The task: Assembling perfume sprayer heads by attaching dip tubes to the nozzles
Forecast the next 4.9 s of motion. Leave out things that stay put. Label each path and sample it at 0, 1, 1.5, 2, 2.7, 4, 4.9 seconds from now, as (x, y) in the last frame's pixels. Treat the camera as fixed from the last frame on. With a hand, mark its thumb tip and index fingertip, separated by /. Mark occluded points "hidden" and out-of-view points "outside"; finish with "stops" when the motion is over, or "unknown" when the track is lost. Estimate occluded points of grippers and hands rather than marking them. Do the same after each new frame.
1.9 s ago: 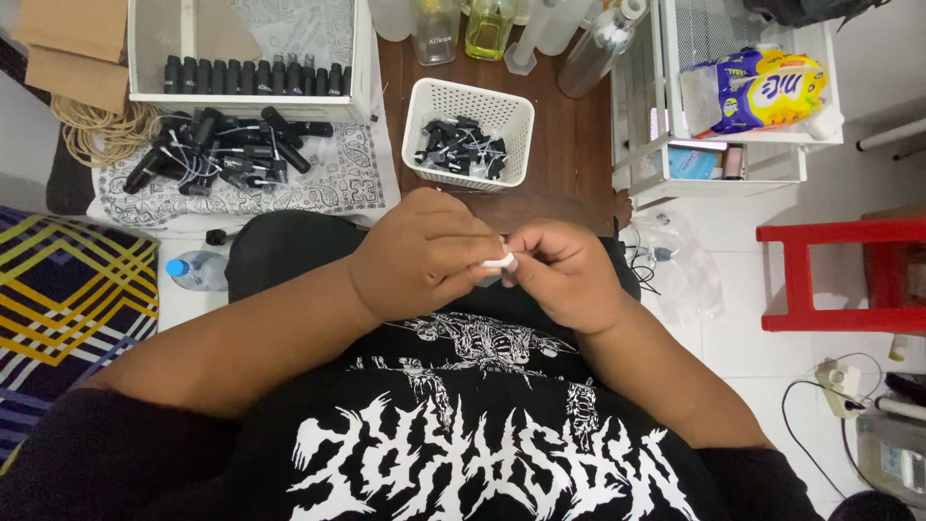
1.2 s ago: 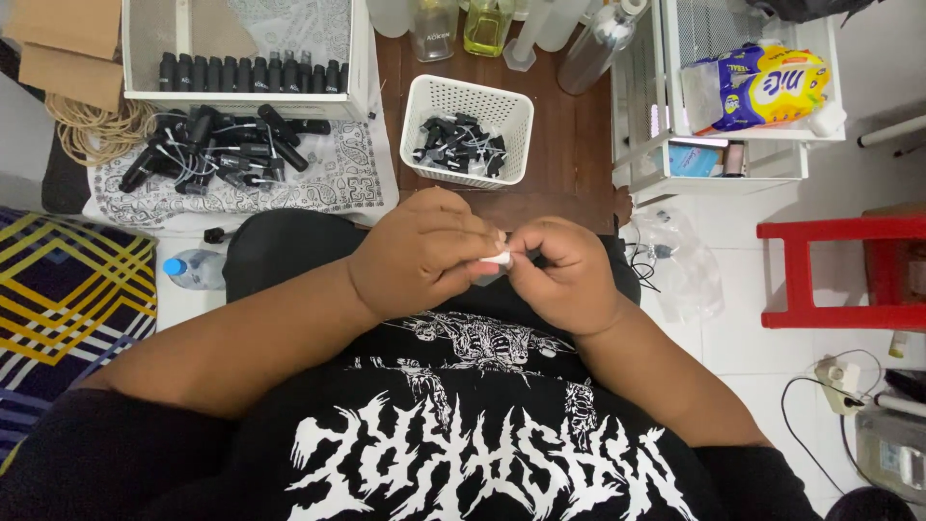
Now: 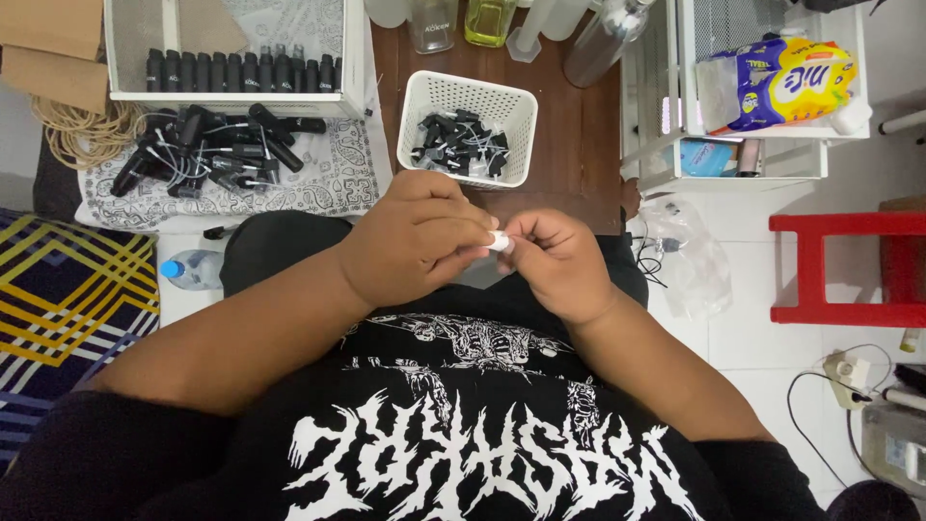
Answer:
crumpled white tissue: (498, 240) (530, 189) (510, 251) (500, 244) (474, 254) (497, 289) (454, 314)
small black perfume bottle: (269, 122) (269, 122) (269, 122) (266, 123) (300, 124) (460, 250) (469, 277)
left hand: (493, 249)/(495, 240) (414, 174)/(400, 135) (306, 183)/(282, 168) (286, 139)/(241, 123) (304, 132)/(281, 118) (469, 214)/(491, 193) (469, 236)/(491, 237)
right hand: (505, 243)/(504, 249) (539, 199)/(542, 196) (518, 243)/(524, 231) (494, 232)/(497, 219) (476, 263)/(474, 237) (496, 307)/(506, 287) (459, 320)/(463, 311)

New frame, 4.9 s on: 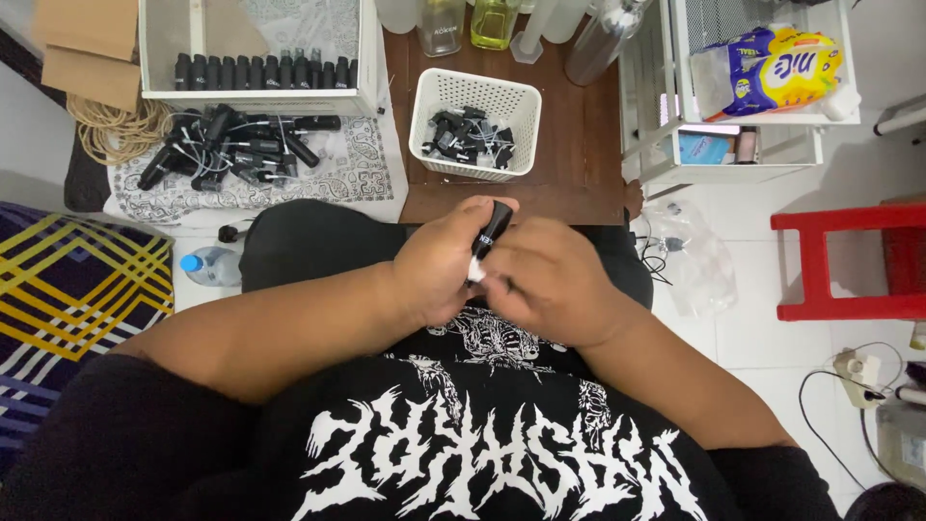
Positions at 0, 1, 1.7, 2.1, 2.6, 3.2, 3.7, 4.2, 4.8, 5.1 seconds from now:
crumpled white tissue: (476, 269) (508, 229) (500, 223) (495, 219) (494, 217) (474, 248) (482, 242) (496, 221) (516, 203) (500, 225)
small black perfume bottle: (488, 240) (488, 245) (486, 243) (479, 244) (478, 248) (481, 232) (486, 226) (488, 218) stops
left hand: (487, 203)/(507, 206) (493, 191)/(524, 208) (491, 204)/(502, 198) (487, 215)/(492, 199) (486, 206)/(497, 203) (476, 192)/(499, 196) (486, 217)/(511, 186) (483, 194)/(503, 185) (488, 190)/(511, 192) (482, 188)/(499, 188)
right hand: (481, 274)/(484, 267) (517, 235)/(517, 231) (507, 226)/(507, 223) (502, 223)/(504, 218) (500, 224)/(503, 215) (483, 251)/(486, 250) (492, 244)/(490, 243) (502, 232)/(504, 227) (523, 213)/(522, 204) (508, 236)/(510, 223)

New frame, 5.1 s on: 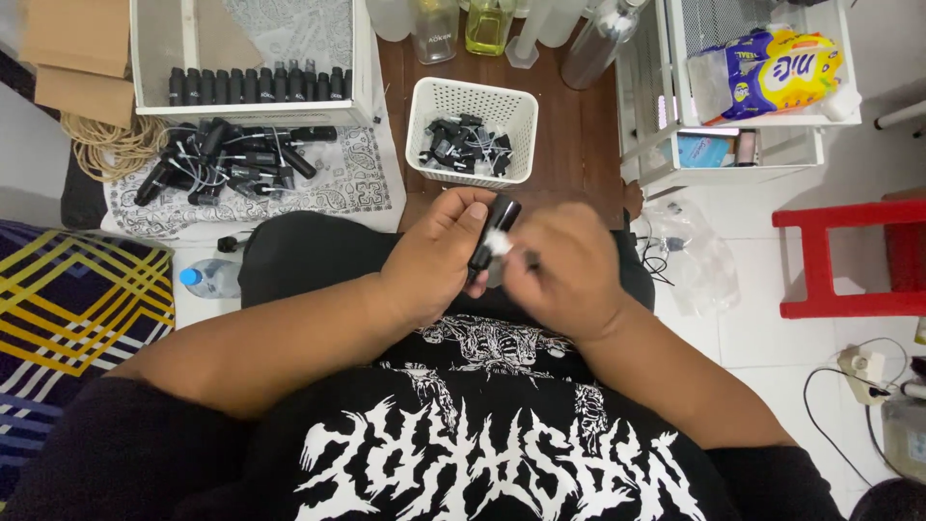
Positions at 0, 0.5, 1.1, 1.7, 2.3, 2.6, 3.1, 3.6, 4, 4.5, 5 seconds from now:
crumpled white tissue: (498, 243) (508, 228) (526, 210) (496, 246) (491, 257) (514, 225) (495, 248) (508, 228) (498, 221) (505, 227) (501, 232)
small black perfume bottle: (492, 236) (489, 238) (493, 243) (489, 234) (489, 238) (488, 248) (489, 241) (498, 265) (510, 280) (481, 248) (481, 242)
left hand: (479, 205)/(497, 204) (485, 206)/(502, 211) (488, 215)/(507, 215) (482, 196)/(503, 204) (480, 204)/(492, 235) (484, 217)/(501, 227) (493, 220)/(497, 210) (498, 229)/(512, 239) (507, 255)/(518, 259) (492, 221)/(504, 218) (480, 212)/(503, 214)
right hand: (506, 254)/(508, 241) (514, 234)/(513, 228) (529, 221)/(530, 214) (502, 255)/(503, 244) (495, 264)/(498, 255) (522, 229)/(522, 224) (498, 254)/(499, 246) (518, 227)/(518, 221) (501, 226)/(504, 218) (505, 234)/(507, 219) (508, 242)/(505, 226)

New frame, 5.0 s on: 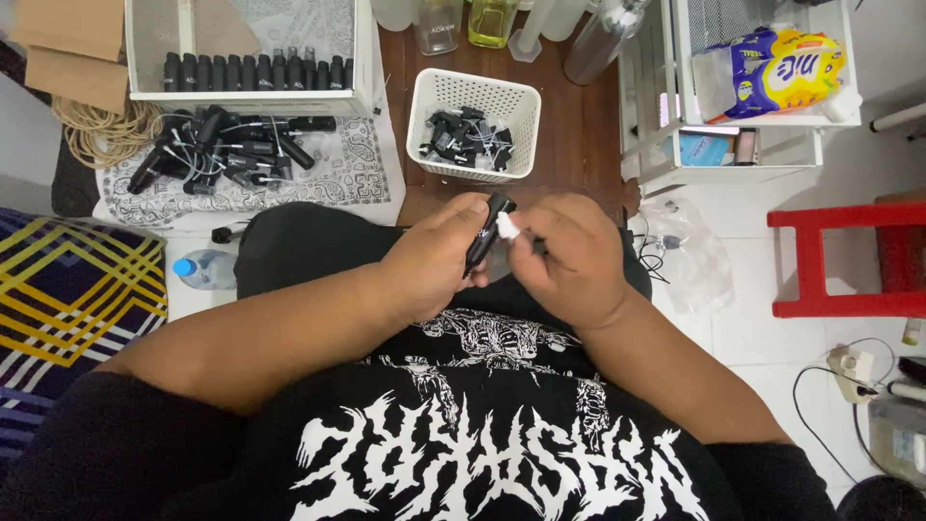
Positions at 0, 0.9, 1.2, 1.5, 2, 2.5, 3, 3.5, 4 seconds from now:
crumpled white tissue: (506, 226) (483, 258) (495, 244) (515, 219) (524, 208) (524, 201) (510, 230) (517, 215) (499, 223)
small black perfume bottle: (485, 236) (487, 230) (488, 232) (488, 238) (493, 231) (498, 217) (493, 195) (505, 212) (479, 200)
left hand: (485, 206)/(507, 208) (480, 204)/(505, 197) (485, 204)/(510, 193) (492, 208)/(512, 198) (492, 210)/(505, 199) (499, 246)/(511, 193) (501, 229)/(499, 179) (511, 238)/(517, 199) (486, 229)/(493, 194)
right hand: (513, 236)/(511, 220) (490, 260)/(487, 252) (499, 252)/(498, 239) (521, 226)/(518, 213) (530, 208)/(527, 201) (531, 208)/(528, 200) (511, 234)/(508, 227) (525, 214)/(520, 204) (501, 228)/(503, 216)

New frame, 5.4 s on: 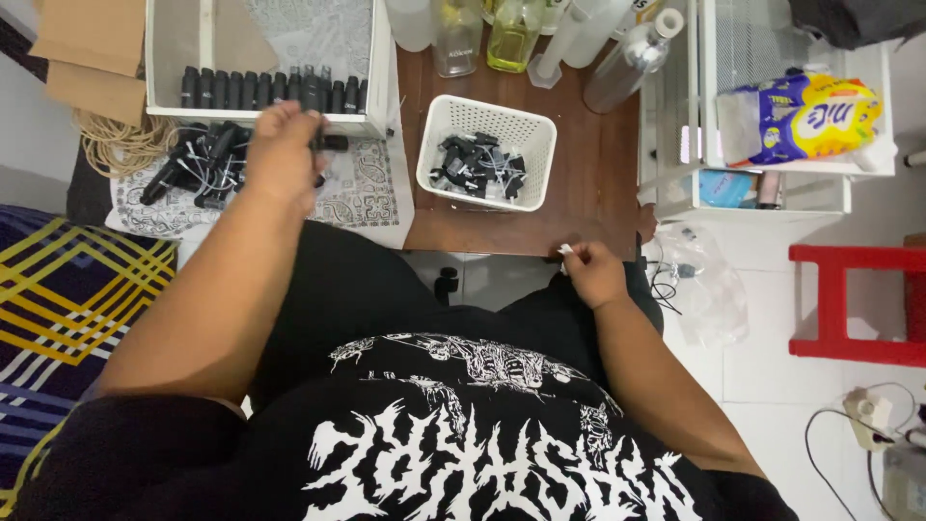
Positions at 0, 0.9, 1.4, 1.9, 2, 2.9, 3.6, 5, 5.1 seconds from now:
crumpled white tissue: (566, 250) (583, 244) (584, 243) (583, 244) (584, 244) (586, 244) (581, 260) (541, 261) (545, 258)
small black perfume bottle: hidden hidden hidden hidden hidden (328, 132) (477, 259) (510, 315) (511, 320)
left hand: (319, 117)/(301, 111) (330, 112)/(316, 111) (326, 114)/(308, 96) (314, 124)/(285, 112) (303, 153)/(282, 143) (330, 132)/(339, 121) (492, 239)/(508, 216) (522, 294)/(523, 250) (522, 305)/(524, 252)
right hand: (566, 254)/(571, 254) (589, 239)/(588, 242) (589, 236)/(590, 240) (588, 239)/(587, 239) (588, 240)/(587, 240) (589, 239)/(589, 240) (586, 255)/(595, 244) (552, 270)/(550, 262) (556, 266)/(555, 259)

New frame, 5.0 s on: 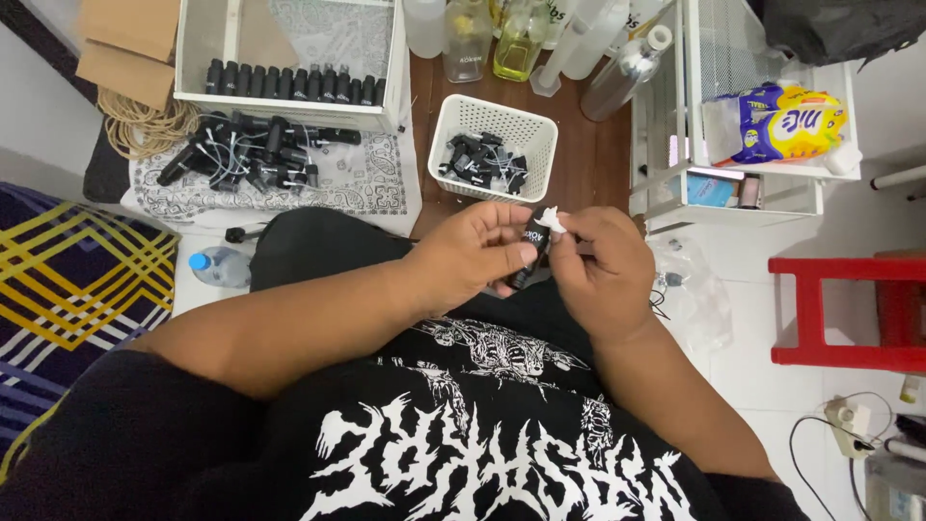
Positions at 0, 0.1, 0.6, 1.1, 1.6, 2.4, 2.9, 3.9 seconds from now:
crumpled white tissue: (551, 220) (554, 217) (548, 216) (549, 212) (515, 229) (540, 215) (546, 203) (546, 210)
small black perfume bottle: (530, 247) (532, 250) (527, 243) (524, 243) (508, 216) (521, 231) (520, 225) (522, 235)
left hand: (532, 253)/(531, 218) (533, 263)/(533, 219) (519, 251)/(531, 205) (524, 258)/(528, 214) (503, 220)/(509, 194) (514, 234)/(523, 210) (503, 226)/(519, 205) (522, 251)/(524, 215)
right hand: (560, 228)/(559, 220) (564, 225)/(564, 218) (559, 225)/(557, 213) (560, 221)/(560, 209) (515, 252)/(516, 218) (550, 227)/(551, 213) (554, 213)/(556, 200) (558, 220)/(558, 207)

